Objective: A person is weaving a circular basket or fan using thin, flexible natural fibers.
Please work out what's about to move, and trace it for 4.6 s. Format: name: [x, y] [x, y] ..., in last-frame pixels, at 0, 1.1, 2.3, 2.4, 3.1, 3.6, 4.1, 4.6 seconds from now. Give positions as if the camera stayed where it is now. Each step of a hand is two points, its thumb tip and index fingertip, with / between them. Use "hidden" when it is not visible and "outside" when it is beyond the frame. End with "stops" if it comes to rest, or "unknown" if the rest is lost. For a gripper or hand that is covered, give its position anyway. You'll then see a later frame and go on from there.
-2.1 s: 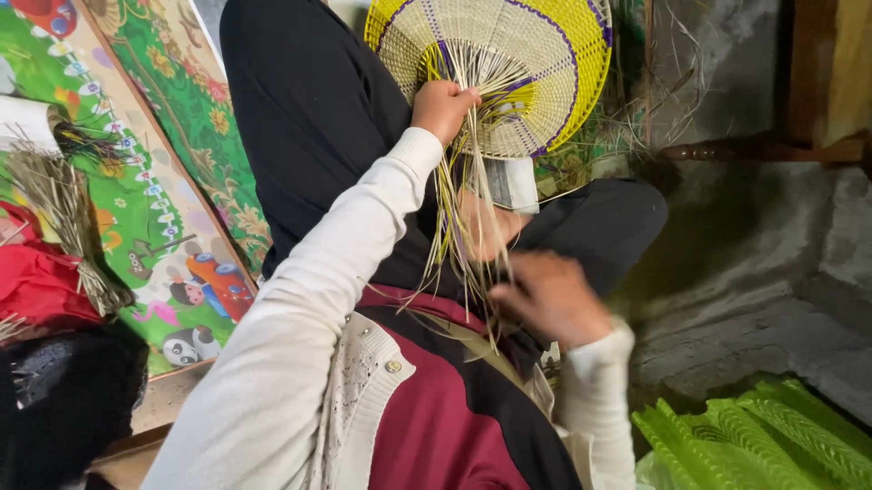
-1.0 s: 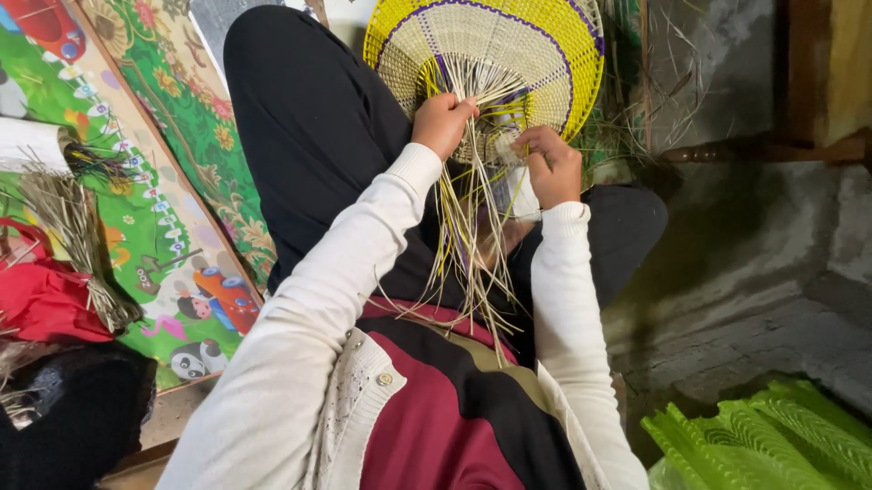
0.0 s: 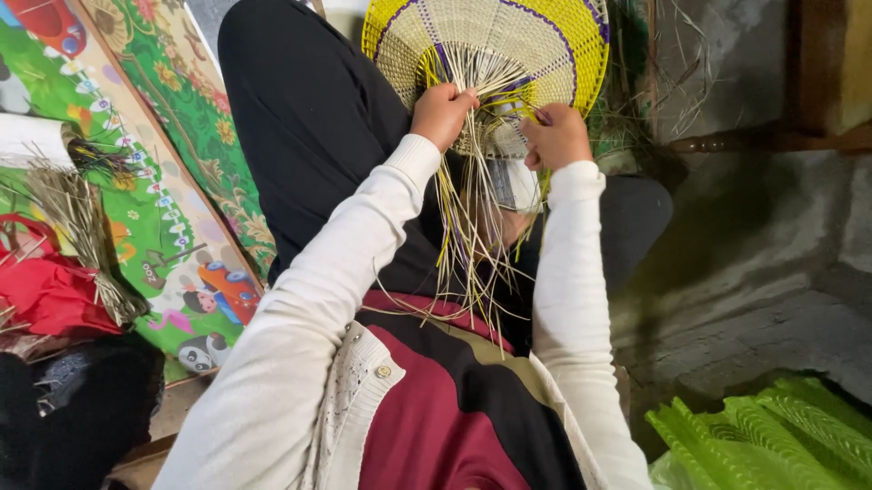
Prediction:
left hand: [472, 93]/[471, 113] [471, 92]/[470, 110] [480, 108]/[462, 119] [481, 108]/[464, 120] [471, 104]/[464, 123] [482, 88]/[469, 112] [485, 81]/[468, 104] [463, 112]/[461, 111]
right hand: [524, 124]/[532, 127] [518, 110]/[516, 117] [434, 161]/[444, 147] [433, 160]/[444, 147] [493, 313]/[472, 276] [549, 102]/[534, 108] [489, 112]/[484, 111] [491, 102]/[486, 117]

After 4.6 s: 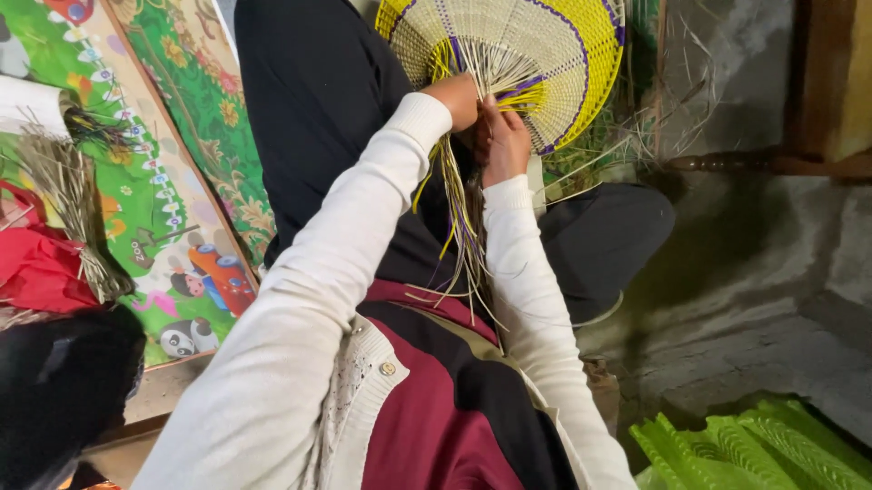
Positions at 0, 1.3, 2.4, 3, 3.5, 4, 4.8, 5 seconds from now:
round yellow and cream woven basket with loose fibers: [499, 57] [508, 68] [501, 61] [507, 63] [504, 71] [506, 74] [499, 74] [498, 72]
left hand: [467, 108]/[464, 107] [439, 178]/[430, 177] [438, 80]/[431, 67] [477, 86]/[457, 89] [490, 161]/[491, 137] [486, 255]/[476, 250] [474, 125]/[477, 118] [467, 119]/[467, 110]
right hand: [496, 99]/[491, 114] [501, 108]/[480, 121] [519, 101]/[485, 118] [506, 97]/[483, 121] [498, 98]/[483, 127] [493, 99]/[485, 141] [496, 107]/[483, 122] [501, 101]/[490, 135]

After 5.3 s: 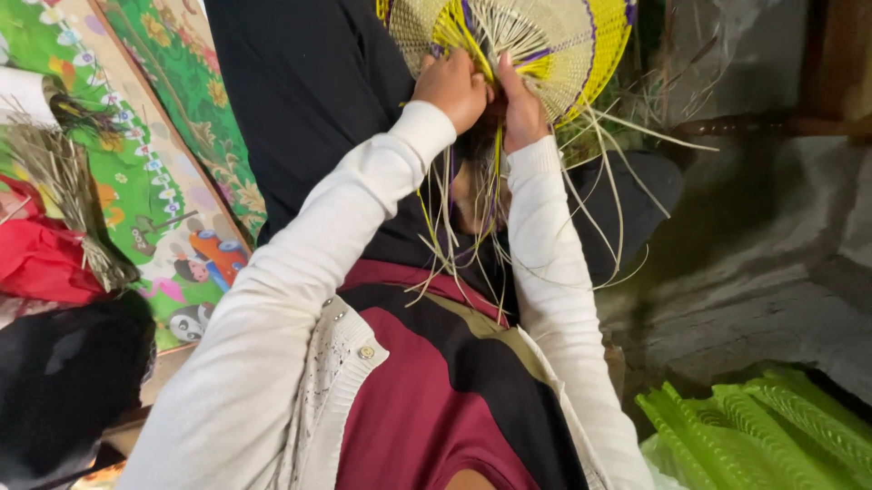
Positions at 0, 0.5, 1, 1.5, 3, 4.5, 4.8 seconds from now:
left hand: [472, 76]/[466, 78] [485, 41]/[486, 86] [496, 24]/[479, 77] [491, 75]/[474, 93] [474, 55]/[459, 75] [471, 67]/[464, 80] [483, 53]/[477, 74]
right hand: [509, 58]/[490, 82] [509, 90]/[491, 76] [518, 66]/[493, 83] [497, 84]/[486, 73] [483, 86]/[472, 92] [501, 75]/[496, 88] [493, 80]/[494, 88]

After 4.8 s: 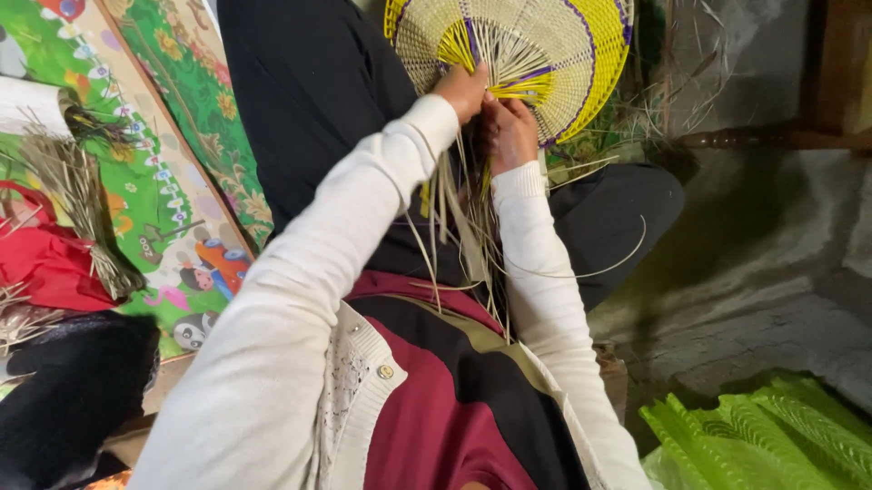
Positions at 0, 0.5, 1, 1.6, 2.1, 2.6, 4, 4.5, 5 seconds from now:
round yellow and cream woven basket with loose fibers: [508, 48] [517, 46] [519, 47] [498, 44] [498, 47] [494, 47] [490, 61] [494, 53] [495, 55]
left hand: [482, 74]/[476, 93] [496, 90]/[487, 102] [489, 94]/[483, 97] [475, 79]/[479, 95] [477, 70]/[466, 101] [476, 70]/[462, 98] [463, 122]/[456, 116] [462, 104]/[468, 111] [486, 103]/[468, 112]
right hand: [492, 99]/[492, 106] [497, 110]/[492, 107] [492, 131]/[494, 114] [462, 79]/[472, 73] [510, 96]/[511, 133] [495, 120]/[500, 125] [475, 105]/[472, 80] [469, 84]/[468, 78] [505, 231]/[483, 203]

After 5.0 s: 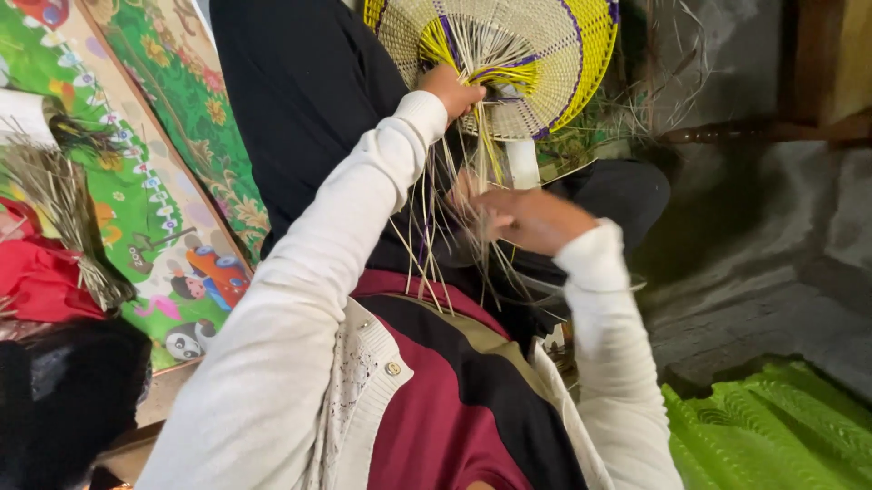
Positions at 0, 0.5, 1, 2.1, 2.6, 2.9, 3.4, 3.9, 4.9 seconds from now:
round yellow and cream woven basket with loose fibers: [492, 44] [494, 42] [492, 45] [506, 44] [505, 41] [514, 40] [510, 53] [516, 57] [504, 50]
left hand: [481, 93]/[463, 103] [475, 102]/[463, 117] [456, 87]/[444, 90] [450, 87]/[447, 78] [455, 86]/[444, 85] [465, 88]/[449, 99] [420, 206]/[425, 200] [455, 58]/[446, 51] [467, 72]/[447, 77]
right hand: [503, 220]/[480, 192] [473, 124]/[484, 115] [482, 113]/[474, 115] [489, 94]/[481, 109] [474, 102]/[478, 101] [475, 100]/[477, 97] [496, 88]/[482, 110] [505, 82]/[478, 108] [492, 84]/[478, 102]

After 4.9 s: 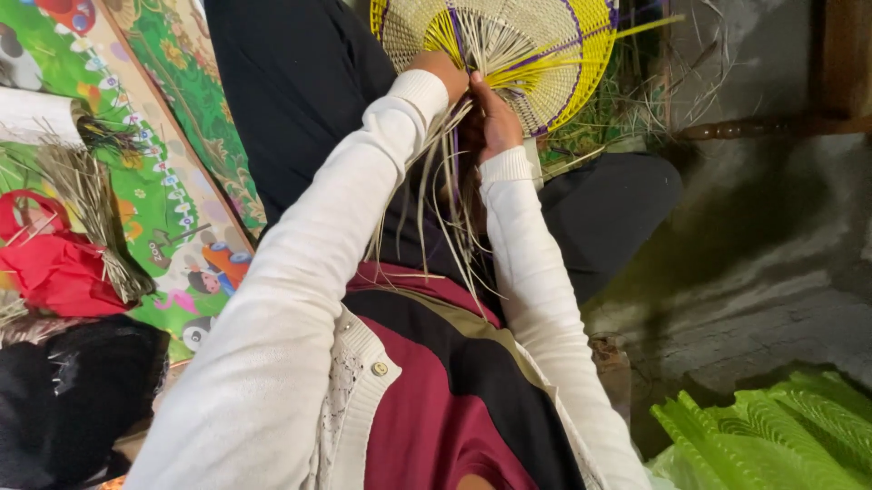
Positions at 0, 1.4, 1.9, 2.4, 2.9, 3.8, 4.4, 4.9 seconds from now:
round yellow and cream woven basket with loose fibers: [495, 41] [473, 49] [473, 53] [474, 44] [485, 44] [484, 48] [487, 45] [496, 43]
left hand: [460, 66]/[440, 73] [473, 227]/[466, 222] [439, 114]/[432, 112] [431, 87]/[424, 92] [438, 90]/[421, 101] [472, 76]/[438, 74] [481, 96]/[476, 91] [469, 57]/[448, 74]
right hand: [481, 76]/[469, 96] [459, 84]/[452, 97] [464, 86]/[457, 104] [463, 79]/[451, 93] [469, 102]/[464, 95] [492, 119]/[473, 109] [471, 122]/[467, 110] [485, 104]/[484, 105]

